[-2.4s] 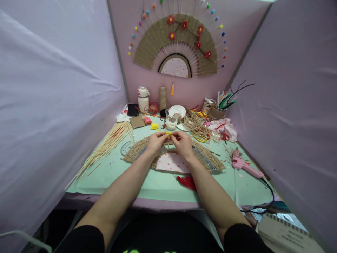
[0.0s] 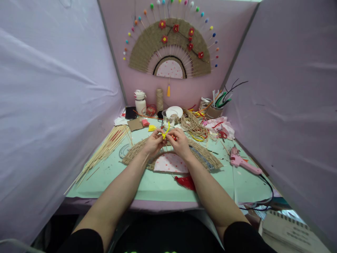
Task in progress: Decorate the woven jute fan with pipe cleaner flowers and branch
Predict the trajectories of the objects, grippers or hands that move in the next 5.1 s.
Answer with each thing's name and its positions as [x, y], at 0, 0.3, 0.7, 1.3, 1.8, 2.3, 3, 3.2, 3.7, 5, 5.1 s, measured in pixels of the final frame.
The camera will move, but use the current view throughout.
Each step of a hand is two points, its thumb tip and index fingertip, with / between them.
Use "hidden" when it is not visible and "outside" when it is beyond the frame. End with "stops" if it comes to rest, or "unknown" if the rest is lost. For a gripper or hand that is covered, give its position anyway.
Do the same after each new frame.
yellow pipe cleaner flower: [165, 135] [166, 135] [161, 134] [162, 135] [164, 135] [164, 135] [167, 143] [172, 145] [165, 134] [162, 133] [161, 132]
left hand: [166, 136]/[163, 134] [167, 135]/[164, 134] [164, 135]/[161, 131] [164, 136]/[163, 134] [164, 138]/[162, 137] [165, 137]/[164, 136] [166, 140]/[168, 140] [169, 144]/[172, 143] [166, 137]/[164, 134] [164, 134]/[161, 132] [163, 134]/[160, 133]
right hand: [167, 135]/[167, 137] [168, 135]/[168, 138] [167, 135]/[167, 131] [167, 137]/[163, 132] [167, 138]/[163, 136] [168, 137]/[165, 137] [166, 140]/[169, 143] [170, 142]/[172, 143] [168, 136]/[167, 134] [169, 134]/[170, 136] [168, 136]/[169, 138]

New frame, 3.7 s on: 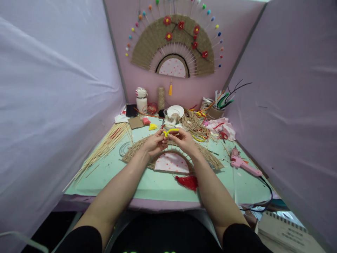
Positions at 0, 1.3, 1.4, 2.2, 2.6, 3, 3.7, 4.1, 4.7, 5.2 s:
right hand: [170, 136]/[168, 133] [171, 134]/[172, 135] [170, 135]/[170, 137] [170, 135]/[169, 138] [173, 132]/[171, 135] [172, 134]/[171, 136] [171, 135]/[172, 139] [171, 135]/[170, 136] [173, 134]/[172, 136] [171, 134]/[169, 134]

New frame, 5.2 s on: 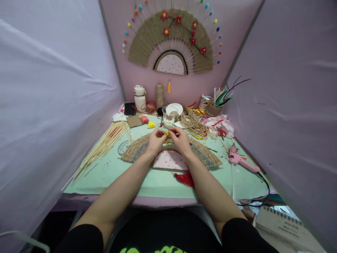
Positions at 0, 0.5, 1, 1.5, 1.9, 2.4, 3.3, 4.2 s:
left hand: [167, 135]/[165, 134] [167, 135]/[166, 135] [170, 136]/[170, 131] [169, 138]/[172, 135] [166, 135]/[169, 134] stops

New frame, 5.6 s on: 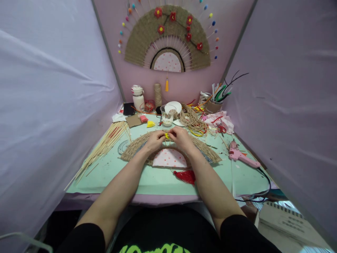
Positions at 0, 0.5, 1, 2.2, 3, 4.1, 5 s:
yellow pipe cleaner flower: [167, 136] [168, 139] [167, 133] [164, 129] [162, 127] [167, 133] [164, 126]
left hand: [165, 137]/[169, 138] [168, 140]/[171, 140] [166, 134]/[168, 134] [165, 130]/[166, 130] [162, 128]/[163, 127] [164, 134]/[168, 132] [165, 130]/[166, 127]
right hand: [169, 133]/[168, 135] [168, 135]/[166, 136] [171, 128]/[168, 127] [167, 130]/[165, 131] [165, 131]/[163, 130] [169, 132]/[171, 135] [166, 130]/[165, 133]

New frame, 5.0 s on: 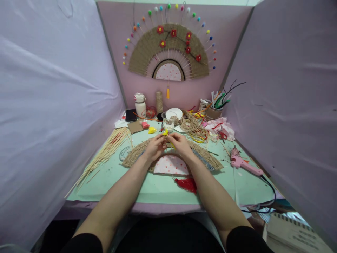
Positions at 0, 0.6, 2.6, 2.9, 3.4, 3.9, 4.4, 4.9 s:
yellow pipe cleaner flower: [165, 133] [166, 137] [156, 131] [154, 130] [160, 131] [163, 134] stops
red-handled scissors: [222, 135] [222, 135] [228, 131] [179, 137] [167, 142] [170, 143] stops
left hand: [166, 137]/[167, 134] [167, 138]/[164, 135] [156, 131]/[154, 131] [154, 129]/[151, 130] [159, 131]/[158, 131] [163, 135]/[162, 134] stops
right hand: [168, 137]/[167, 140] [169, 138]/[168, 140] [228, 130]/[226, 128] [180, 137]/[180, 130] [167, 147]/[167, 139] [170, 147]/[168, 142] [170, 147]/[169, 144] [167, 148]/[168, 143]

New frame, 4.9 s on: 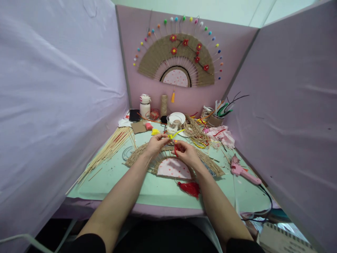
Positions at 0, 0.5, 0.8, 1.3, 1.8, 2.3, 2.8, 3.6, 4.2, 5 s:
yellow pipe cleaner flower: [171, 136] [171, 138] [171, 140] [169, 136] [168, 134] [168, 134] [171, 135] [174, 139] [176, 144] [176, 142]
red-handled scissors: [175, 147] [176, 148] [176, 149] [185, 142] [214, 139] [215, 139] stops
left hand: [171, 138]/[169, 137] [171, 139]/[169, 138] [171, 141]/[170, 140] [170, 137]/[167, 136] [168, 135]/[165, 134] [168, 135]/[166, 134] [170, 137]/[169, 136] [175, 140]/[174, 140] [176, 145]/[176, 144] [175, 144]/[178, 145]
right hand: [173, 151]/[173, 145] [173, 152]/[176, 150] [172, 153]/[175, 151] [179, 144]/[184, 139] [215, 141]/[215, 139] [207, 132]/[206, 131] [173, 138]/[173, 139] [177, 140]/[176, 142] [176, 143]/[176, 142] [178, 140]/[175, 145]

